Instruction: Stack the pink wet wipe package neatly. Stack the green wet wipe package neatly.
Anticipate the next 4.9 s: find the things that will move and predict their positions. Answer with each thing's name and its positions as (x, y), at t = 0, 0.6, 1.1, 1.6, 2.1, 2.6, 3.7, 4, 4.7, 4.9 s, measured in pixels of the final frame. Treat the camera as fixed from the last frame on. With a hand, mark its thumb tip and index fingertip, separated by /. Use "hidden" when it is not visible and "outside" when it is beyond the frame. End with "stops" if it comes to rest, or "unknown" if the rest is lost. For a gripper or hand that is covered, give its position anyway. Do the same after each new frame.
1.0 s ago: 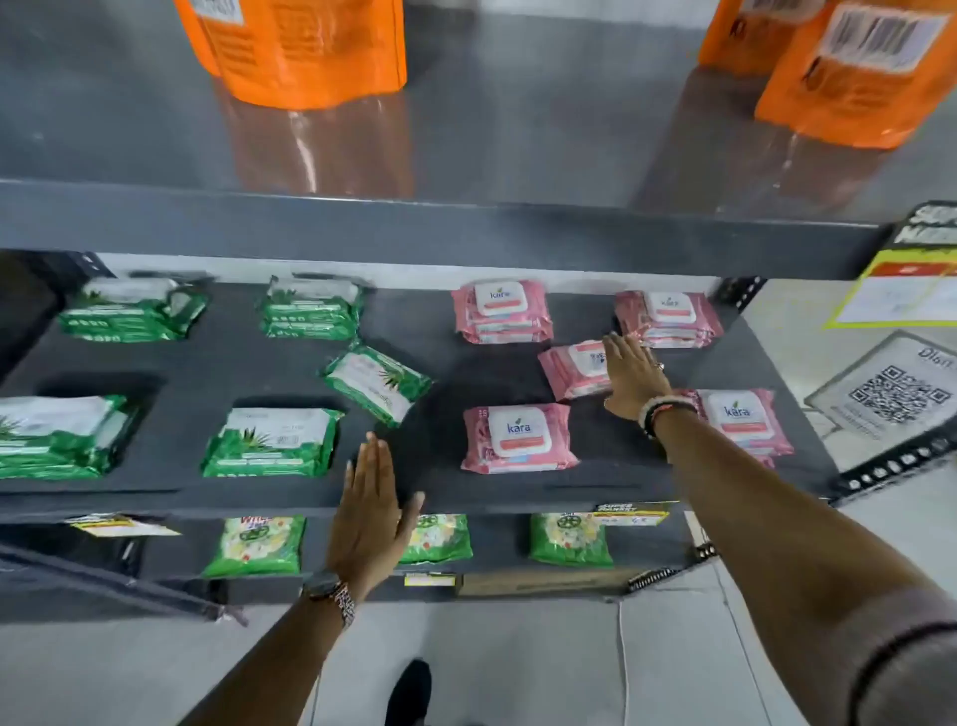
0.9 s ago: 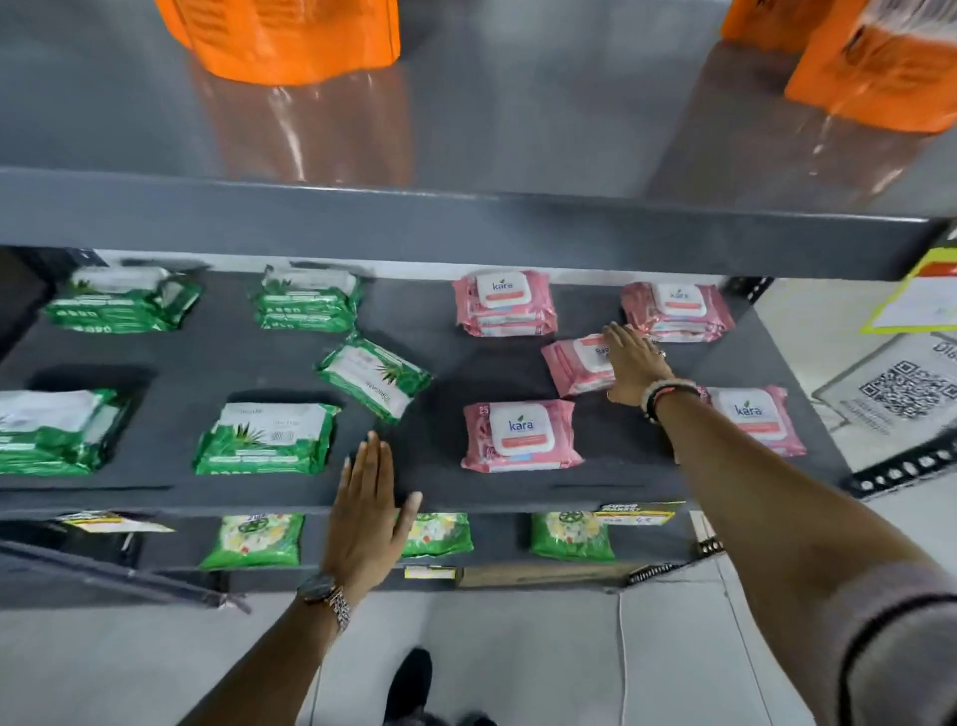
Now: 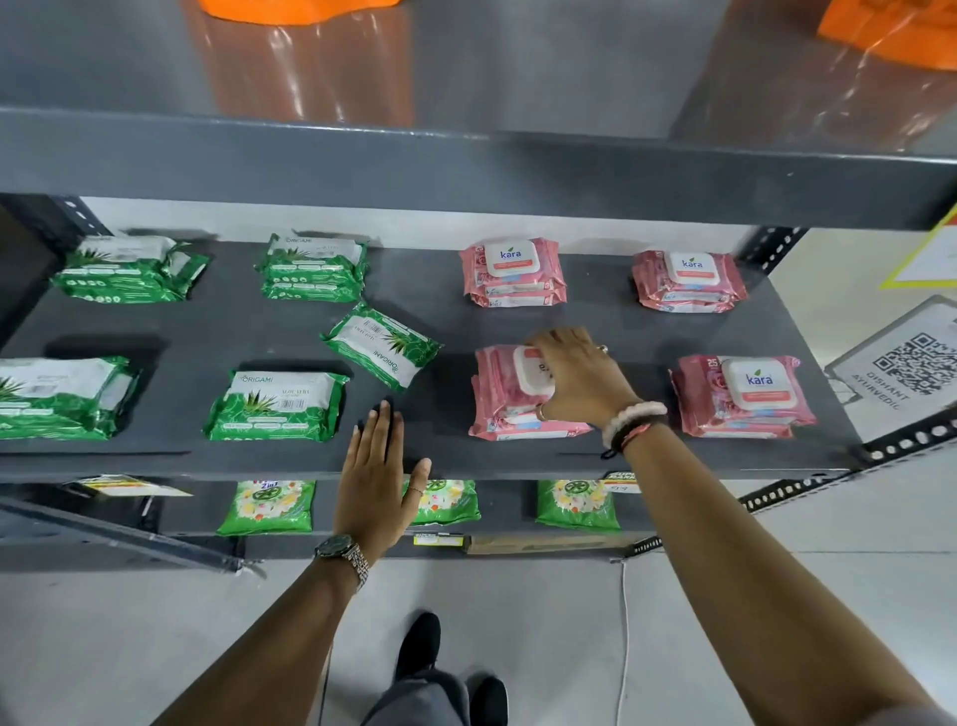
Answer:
pink wet wipe package: (534, 380) (530, 386) (527, 393) (521, 397) (521, 388) (520, 391) (511, 392) stops
green wet wipe package: (383, 346) (383, 346) (383, 346) (383, 346) (383, 346) (383, 346) (270, 357) (250, 394) (266, 391) (259, 393)
left hand: (424, 458)/(395, 419) (424, 459)/(396, 422) (423, 458)/(396, 423) (423, 459)/(397, 421) (424, 458)/(395, 420) (426, 458)/(392, 418) (198, 450)/(194, 415) stops
right hand: (546, 408)/(534, 347) (520, 415)/(520, 346) (497, 358)/(540, 302) (550, 406)/(506, 349) (519, 423)/(526, 356) (510, 422)/(529, 349) (258, 397)/(289, 332) (239, 434)/(252, 357) (217, 371)/(301, 345) (274, 376)/(241, 327)

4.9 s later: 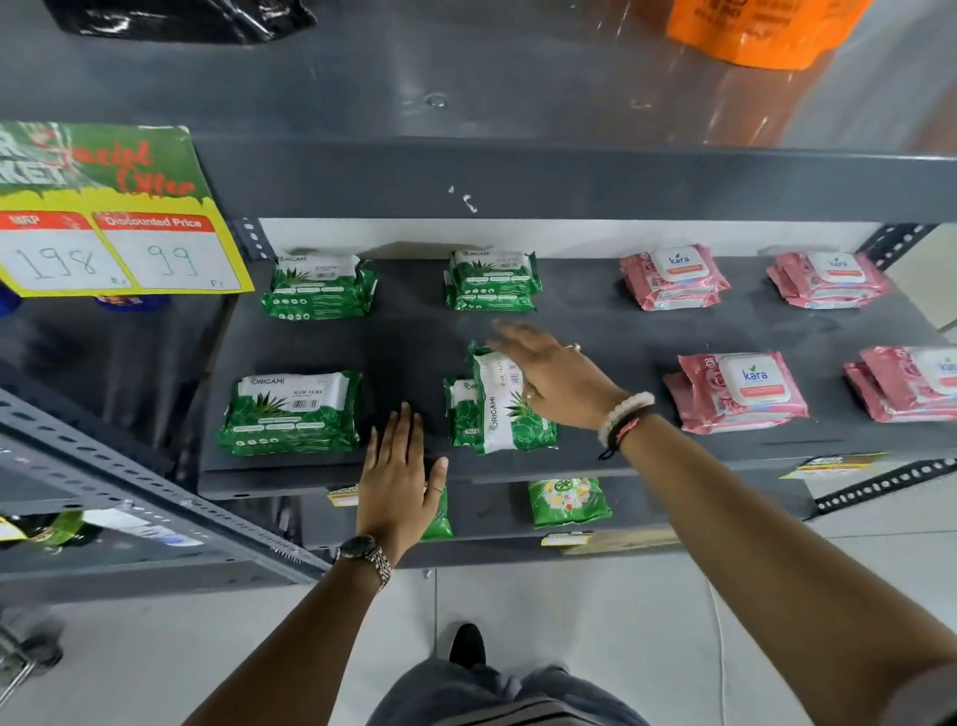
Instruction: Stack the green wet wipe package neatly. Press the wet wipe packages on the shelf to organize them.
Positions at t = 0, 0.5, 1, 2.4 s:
left hand: (440, 457)/(414, 424) (440, 456)/(415, 424) (440, 457)/(415, 425) (529, 373)/(500, 333)
right hand: (528, 381)/(490, 336) (502, 428)/(493, 365) (486, 422)/(495, 362) (725, 339)/(736, 313)

